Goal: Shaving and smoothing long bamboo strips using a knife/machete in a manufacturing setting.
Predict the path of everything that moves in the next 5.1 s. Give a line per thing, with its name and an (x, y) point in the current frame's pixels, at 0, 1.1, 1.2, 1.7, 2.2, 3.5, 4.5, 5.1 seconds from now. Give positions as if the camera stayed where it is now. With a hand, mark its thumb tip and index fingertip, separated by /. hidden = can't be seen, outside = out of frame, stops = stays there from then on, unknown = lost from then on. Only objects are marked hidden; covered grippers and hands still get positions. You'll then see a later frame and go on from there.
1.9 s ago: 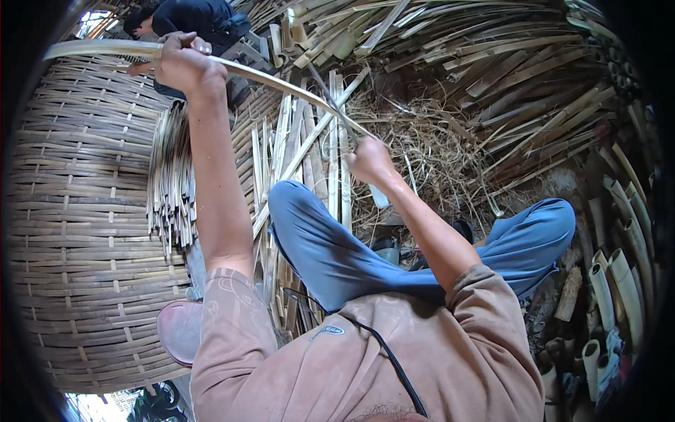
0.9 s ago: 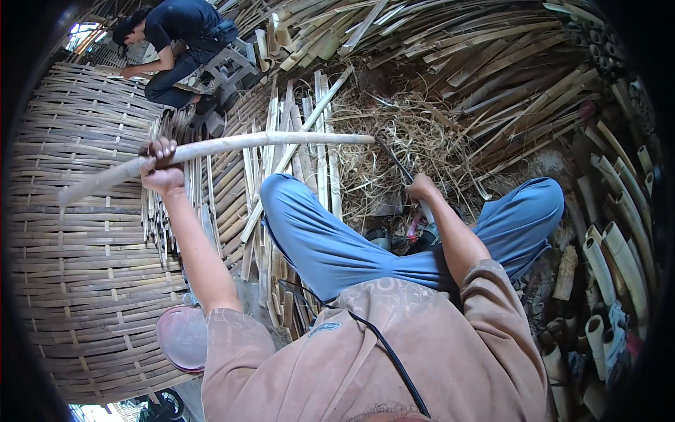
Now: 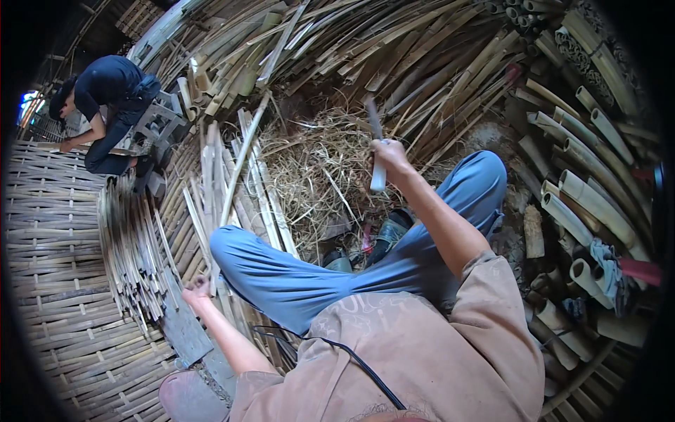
machete with pale handle: (376, 129) (438, 128) (432, 125) (435, 110) (377, 74) (317, 166) (296, 165) (290, 175)
long bamboo strip: hidden (467, 82) (463, 77) (466, 28) (239, 16) (154, 191) (159, 173) (165, 167)
left hand: (187, 280)/(189, 279) (173, 280)/(173, 276) (176, 274)/(175, 270) (192, 237)/(187, 229) (164, 64)/(181, 45) (99, 192)/(98, 172) (107, 179)/(106, 174) (109, 188)/(105, 165)
right hand: (370, 144)/(371, 148) (416, 131)/(423, 135) (413, 127)/(418, 130) (420, 110)/(428, 110) (386, 105)/(391, 98) (331, 187)/(335, 180) (308, 199)/(309, 194) (302, 197)/(303, 193)

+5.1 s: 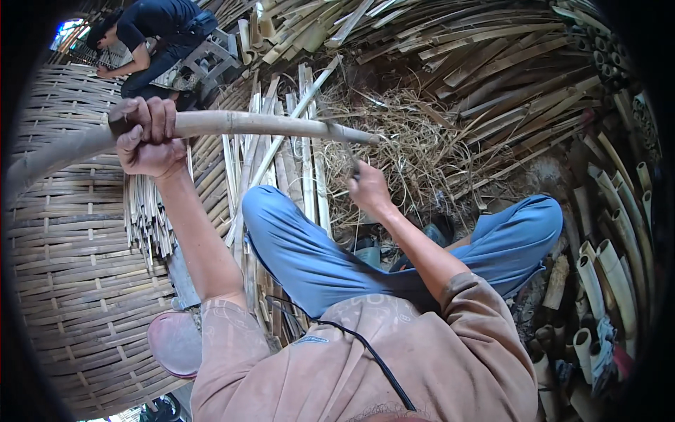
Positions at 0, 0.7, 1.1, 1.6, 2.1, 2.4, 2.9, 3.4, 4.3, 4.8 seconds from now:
machete with pale handle: (347, 151) (341, 155) (349, 151) (356, 141) (341, 159) (334, 152) (343, 141) (325, 145) (365, 146) (362, 120)
long bamboo strip: (211, 122) (224, 126) (216, 127) (216, 124) (212, 132) (218, 130) (216, 136) (218, 127) (175, 142) (142, 153)
left hand: (134, 134)/(133, 106) (133, 139)/(132, 105) (136, 131)/(134, 107) (137, 120)/(137, 104) (140, 121)/(137, 110) (141, 116)/(140, 131) (139, 123)/(137, 121) (144, 113)/(140, 111) (91, 141)/(89, 127) (92, 161)/(94, 165)
right hand: (355, 178)/(356, 173) (354, 181)/(357, 176) (355, 179)/(361, 177) (360, 181)/(361, 178) (358, 183)/(359, 180) (350, 186)/(354, 179) (352, 184)/(355, 182) (354, 183)/(355, 177) (373, 184)/(377, 182) (365, 164)/(369, 167)

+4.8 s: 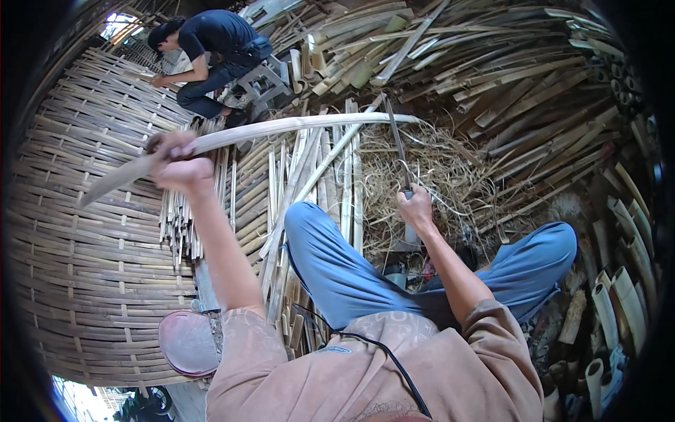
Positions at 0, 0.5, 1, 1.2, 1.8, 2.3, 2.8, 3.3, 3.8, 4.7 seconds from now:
machete with pale handle: (401, 153) (286, 141) (360, 142) (354, 135) (375, 154) (355, 151) (341, 162) (412, 174) (432, 167) (431, 169)
long bamboo strip: (232, 136) (262, 131) (268, 132) (280, 133) (273, 137) (274, 142) (273, 142) (298, 177) (195, 109) (277, 104)
left hand: (166, 139)/(167, 143) (201, 137)/(197, 124) (216, 142)/(207, 119) (219, 144)/(211, 124) (212, 141)/(207, 129) (212, 147)/(210, 144) (214, 145)/(207, 140) (294, 156)/(284, 164) (144, 78)/(152, 75) (247, 77)/(251, 82)
right hand: (401, 193)/(404, 196) (343, 180)/(342, 179) (377, 173)/(378, 173) (372, 174)/(373, 172) (378, 181)/(379, 183) (366, 191)/(366, 190) (367, 193)/(366, 189) (415, 208)/(418, 208) (431, 197)/(433, 198) (430, 200)/(433, 201)

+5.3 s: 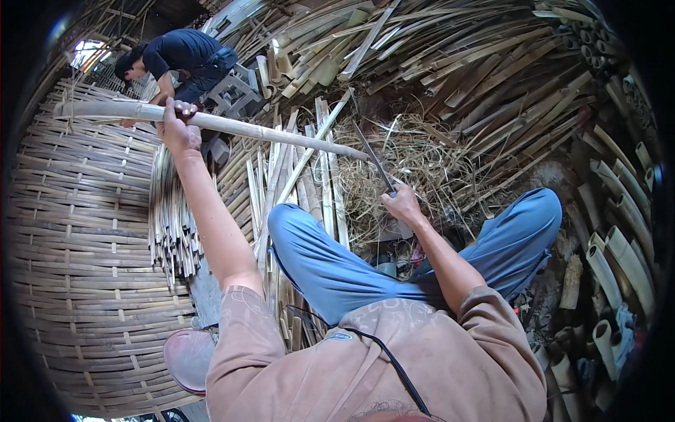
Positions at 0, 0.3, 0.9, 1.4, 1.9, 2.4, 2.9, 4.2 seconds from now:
machete with pale handle: (377, 162) (382, 176) (350, 179) (381, 177) (385, 179) (376, 182) (372, 183) (395, 190)
long bamboo strip: (221, 124) (235, 130) (241, 139) (238, 145) (236, 148) (233, 151) (231, 151) (250, 152)
left hand: (175, 97)/(172, 93) (192, 107)/(190, 104) (197, 119)/(192, 119) (192, 126)/(186, 123) (189, 130)/(186, 131) (187, 136)/(185, 140) (189, 138)/(184, 139) (186, 138)/(188, 146)
right hand: (385, 195)/(390, 197) (388, 200)/(393, 201) (371, 203)/(374, 198) (379, 202)/(383, 201) (382, 204)/(385, 200) (377, 203)/(381, 202) (381, 205)/(385, 203) (498, 273)/(513, 274)

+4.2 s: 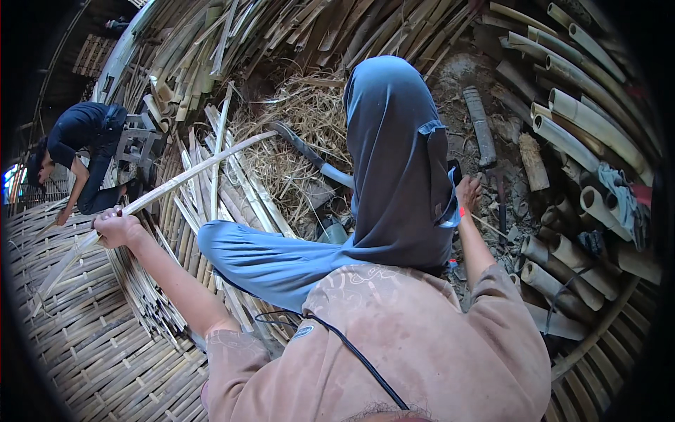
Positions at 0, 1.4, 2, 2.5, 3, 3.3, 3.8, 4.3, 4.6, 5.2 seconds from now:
machete with pale handle: (308, 154) (304, 149) (296, 144) (239, 89) (283, 146) (271, 136) (219, 103) outside (350, 67) (281, 145)
long bamboo strip: (153, 194) (123, 160) (109, 173) (118, 174) (115, 160) (99, 159) (85, 130) (97, 166) stops
thin bamboo sliver: hidden hidden hidden hidden hidden hidden (124, 85) outside outside (363, 28)
left hand: (98, 215)/(102, 220) (39, 202)/(47, 181) (37, 193)/(45, 182) (39, 195)/(51, 202) (42, 192)/(52, 176) (37, 196)/(49, 169) (38, 152)/(55, 126) (51, 172)/(62, 172) (50, 175)/(63, 175) (46, 175)/(62, 179)
right hand: (450, 184)/(466, 179) (320, 168)/(326, 160) (301, 162)/(310, 159) (252, 134)/(253, 133) (300, 167)/(306, 164) (287, 164)/(291, 160) (221, 117)/(221, 106) outside (336, 79)/(343, 85) (295, 163)/(300, 158)

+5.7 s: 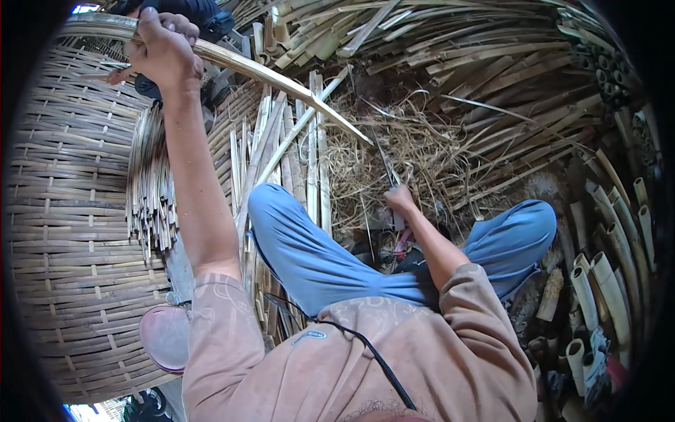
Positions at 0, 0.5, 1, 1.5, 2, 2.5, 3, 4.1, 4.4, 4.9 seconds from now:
machete with pale handle: (386, 167) (387, 154) (373, 166) (370, 160) (364, 142) (361, 136) (383, 170) (308, 145) (301, 155) (306, 132)
long bamboo strip: (219, 55) (215, 67) (206, 72) (203, 96) (203, 104) (201, 104) (208, 108) (212, 101) (200, 108) (214, 87)
left hand: (148, 7)/(165, 27) (144, 23)/(155, 42) (140, 35)/(151, 54) (129, 71)/(135, 91) (125, 80)/(135, 97) (126, 80)/(134, 98) (123, 87)/(133, 103) (126, 74)/(132, 91) (119, 83)/(128, 98) (130, 47)/(143, 63)
right hand: (385, 187)/(388, 188) (383, 170)/(388, 169) (377, 184)/(379, 185) (372, 179)/(376, 180) (368, 177)/(371, 179) (367, 180)/(369, 177) (374, 187)/(379, 188) (326, 179)/(330, 183) (325, 203)/(326, 201) (327, 179)/(326, 180)

